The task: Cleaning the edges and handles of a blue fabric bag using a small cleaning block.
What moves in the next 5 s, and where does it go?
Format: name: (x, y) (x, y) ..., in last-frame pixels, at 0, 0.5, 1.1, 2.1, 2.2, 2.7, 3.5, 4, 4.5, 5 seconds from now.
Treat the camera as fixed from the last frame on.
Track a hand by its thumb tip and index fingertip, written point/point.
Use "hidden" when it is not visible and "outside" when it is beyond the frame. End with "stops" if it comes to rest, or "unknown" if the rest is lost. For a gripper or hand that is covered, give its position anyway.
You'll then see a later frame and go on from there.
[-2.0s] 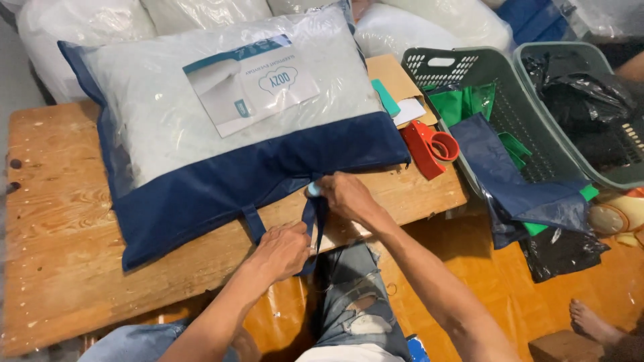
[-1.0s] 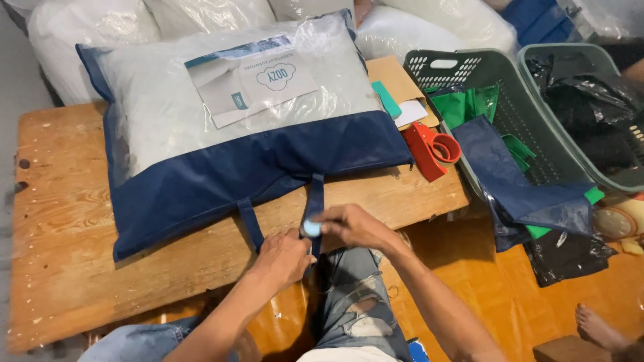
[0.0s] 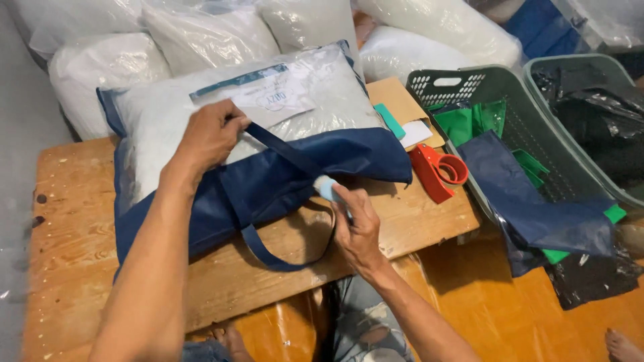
small light blue cleaning block: (327, 188) (255, 142) (306, 170) (240, 135) (253, 128) (267, 142) (251, 155) (253, 161) (262, 147) (251, 159)
left hand: (243, 121)/(244, 123) (235, 125)/(238, 131) (231, 122)/(233, 126) (227, 125)/(235, 132) (233, 126)/(240, 130) (259, 132)/(268, 125) (224, 119)/(270, 104) (256, 130)/(275, 113) (252, 122)/(267, 123) (256, 138)/(263, 139)
right hand: (334, 202)/(332, 185) (268, 143)/(255, 138) (317, 179)/(307, 170) (244, 146)/(243, 127) (256, 139)/(257, 122) (272, 158)/(272, 137) (258, 170)/(254, 150) (260, 168)/(255, 147) (272, 157)/(266, 137) (265, 163)/(250, 150)

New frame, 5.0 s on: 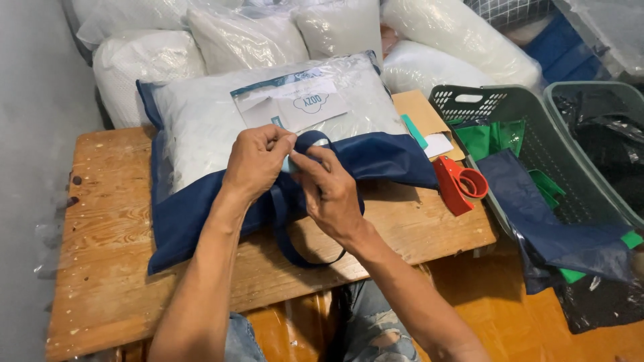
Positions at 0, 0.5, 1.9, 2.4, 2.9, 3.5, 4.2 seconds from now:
blue fabric and clear plastic pillow bag: (287, 144) (286, 145) (278, 150) (278, 150) (275, 151) (281, 154) (284, 153)
small light blue cleaning block: (289, 163) (276, 161) (264, 206) (260, 218) (306, 193) (428, 162) (355, 243)
left hand: (291, 143)/(296, 144) (278, 116)/(278, 122) (251, 123)/(251, 116) (251, 124)/(250, 118) (244, 123)/(243, 118) (286, 176)/(245, 198) (208, 139)/(203, 152)
right hand: (301, 167)/(289, 154) (287, 170)/(278, 151) (273, 210)/(272, 212) (270, 228)/(262, 217) (315, 202)/(309, 191) (410, 165)/(421, 167) (343, 256)/(348, 249)

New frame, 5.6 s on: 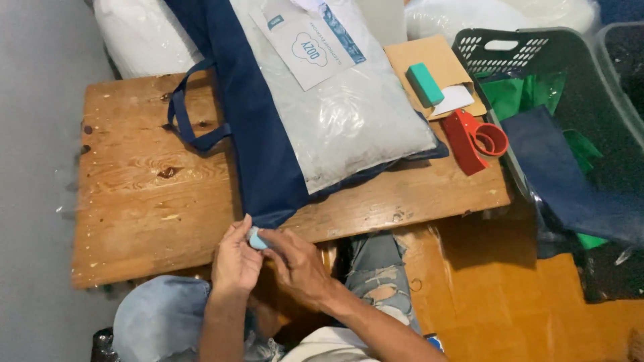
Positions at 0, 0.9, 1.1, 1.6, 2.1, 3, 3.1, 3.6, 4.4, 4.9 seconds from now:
blue fabric and clear plastic pillow bag: (302, 85) (299, 85) (301, 86) (298, 85) (299, 87) (291, 91) stops
small light blue cleaning block: (258, 238) (332, 206) (324, 210) (296, 209) (290, 216) (293, 214) (322, 199) (337, 195) (351, 192) (340, 200)
left hand: (244, 217)/(244, 226) (253, 232)/(257, 231) (253, 232)/(258, 234) (259, 231)/(259, 233) (270, 223)/(277, 233) (272, 208)/(278, 216) (275, 209)/(285, 215) (275, 202)/(283, 211) (293, 194)/(305, 203) (306, 198)/(314, 210)
right hand: (265, 251)/(258, 232) (335, 219)/(338, 200) (328, 224)/(330, 205) (304, 221)/(302, 203) (301, 228)/(297, 210) (299, 224)/(299, 209) (326, 210)/(328, 194) (339, 205)/(340, 188) (352, 203)/(356, 188) (340, 212)/(344, 197)

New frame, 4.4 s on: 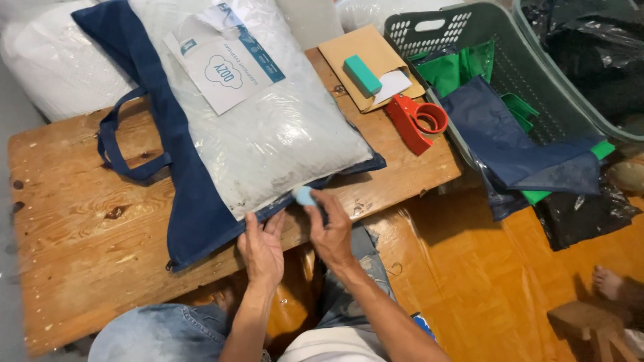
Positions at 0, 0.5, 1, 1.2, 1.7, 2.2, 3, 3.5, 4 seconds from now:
blue fabric and clear plastic pillow bag: (226, 109) (226, 109) (226, 117) (224, 114) (221, 113) (234, 114) (228, 113) (229, 121) (221, 122)
small light blue cleaning block: (304, 196) (294, 206) (320, 195) (317, 197) (325, 189) (364, 178) (378, 173) (382, 174) (370, 186)
left hand: (247, 208)/(262, 215) (264, 209)/(273, 221) (287, 195)/(299, 211) (288, 195)/(302, 196) (301, 191)/(309, 195) (311, 188)/(320, 193) (342, 172)/(351, 181) (347, 178)/(358, 180) (343, 182)/(353, 182)
right hand: (307, 207)/(308, 192) (297, 218)/(297, 203) (325, 205)/(325, 191) (319, 205)/(322, 192) (327, 198)/(330, 185) (365, 187)/(367, 174) (379, 181)/(381, 170) (387, 181)/(387, 171) (375, 197)/(375, 184)

